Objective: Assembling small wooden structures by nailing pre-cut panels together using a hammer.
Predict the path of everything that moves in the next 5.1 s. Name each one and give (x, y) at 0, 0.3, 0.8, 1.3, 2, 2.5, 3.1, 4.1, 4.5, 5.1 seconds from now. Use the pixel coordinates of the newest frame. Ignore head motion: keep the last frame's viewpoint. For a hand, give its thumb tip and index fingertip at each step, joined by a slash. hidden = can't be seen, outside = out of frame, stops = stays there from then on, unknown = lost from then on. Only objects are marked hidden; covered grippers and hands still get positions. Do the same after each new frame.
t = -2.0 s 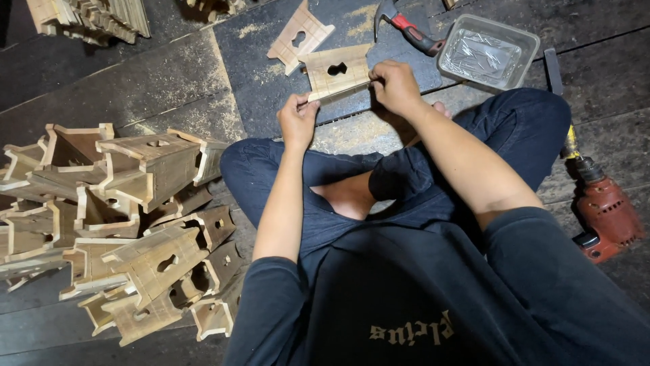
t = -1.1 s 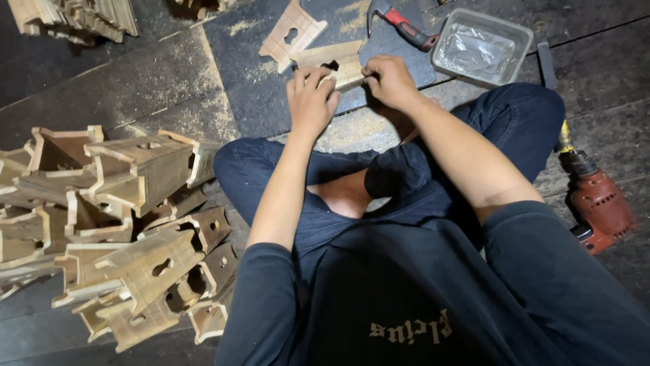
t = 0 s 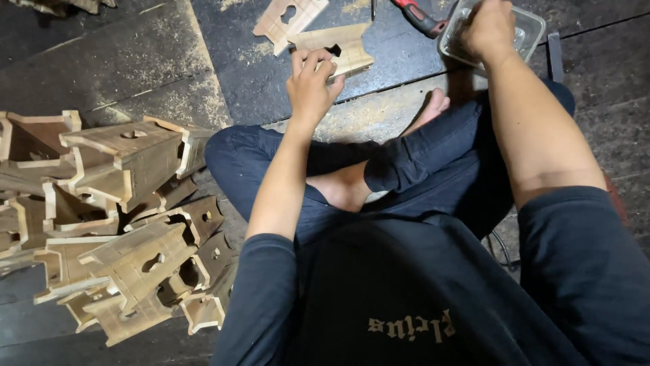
claw hammer with red and black handle: (409, 8) (409, 8) (409, 8) (409, 8) (409, 8) (384, 24) (390, 44) (384, 64) (395, 71) (374, 83)
right hand: (471, 34)/(476, 21) (472, 26)/(479, 19) (472, 27)/(483, 28) (366, 57)/(363, 57) (359, 60)/(357, 57) (389, 25)/(399, 3) (392, 72)/(400, 41) (382, 90)/(385, 72) (392, 97)/(403, 80) (378, 101)/(379, 85)

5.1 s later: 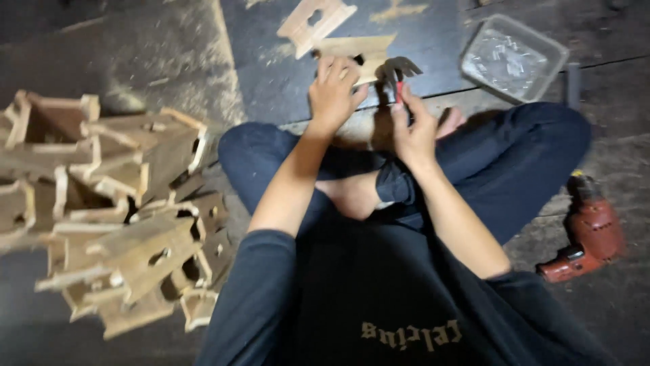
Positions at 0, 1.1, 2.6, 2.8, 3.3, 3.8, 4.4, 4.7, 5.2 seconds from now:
partly assembled wooden box with keyhole cutout: (355, 60) (350, 60) (360, 47) (359, 47) (356, 45) (359, 45) (358, 48) (362, 44) (358, 42)
claw hammer with red and black handle: (399, 88) (414, 75) (415, 23) (415, 23) (415, 23) (415, 23) (415, 23) (418, 21) (418, 28)
left hand: (367, 86)/(357, 84) (352, 88)/(352, 73) (345, 86)/(334, 78) (345, 86)/(334, 78) (348, 85)/(335, 77) stops
right hand: (397, 107)/(400, 90) (411, 98)/(416, 78) (496, 57)/(507, 47) (502, 40)/(513, 33) (360, 67)/(356, 64) (363, 72)/(358, 70) (355, 75)/(351, 74) (425, 49)/(434, 17) (412, 55)/(416, 21)

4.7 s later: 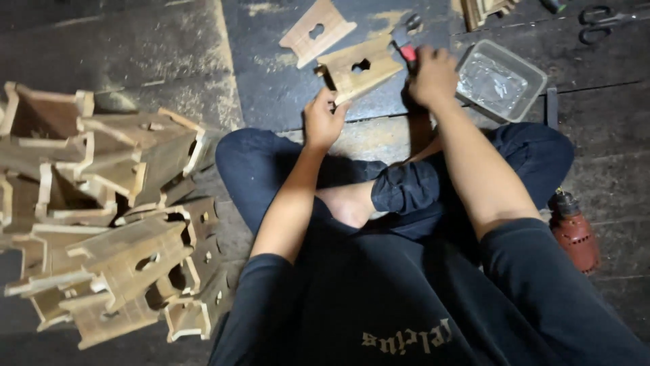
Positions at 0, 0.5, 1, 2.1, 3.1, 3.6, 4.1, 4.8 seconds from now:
claw hammer with red and black handle: (409, 53) (417, 56) (373, 94) (400, 94) (382, 101) (411, 83) (411, 50) (410, 53)
left hand: (346, 105)/(335, 99) (346, 102)/(335, 99) (349, 99)/(336, 96) (353, 104)/(342, 103) (349, 101)/(341, 103) (347, 104)/(338, 101) (345, 105)/(325, 77) (342, 100)/(328, 76)
right hand: (415, 78)/(424, 51) (410, 81)/(414, 51) (372, 120)/(377, 96) (392, 118)/(401, 99) (378, 123)/(380, 108) (399, 105)/(409, 86) (412, 76)/(419, 60) (469, 86)/(479, 81)

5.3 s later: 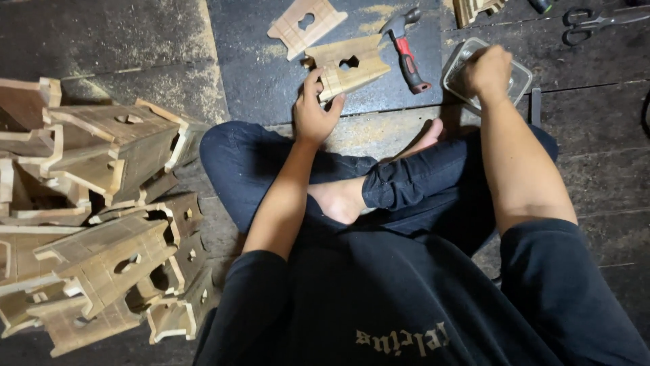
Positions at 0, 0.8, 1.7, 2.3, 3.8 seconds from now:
claw hammer with red and black handle: (403, 48) (403, 48) (403, 48) (409, 45) (378, 101)
left hand: (340, 98)/(319, 70) (340, 97)/(322, 71) (342, 97)/(326, 72) (349, 97)/(348, 56) (345, 95)/(348, 55)
right hand: (474, 69)/(475, 63) (375, 81)/(360, 77) (361, 81)/(354, 78) (409, 74)/(418, 65) (383, 126)/(386, 107)

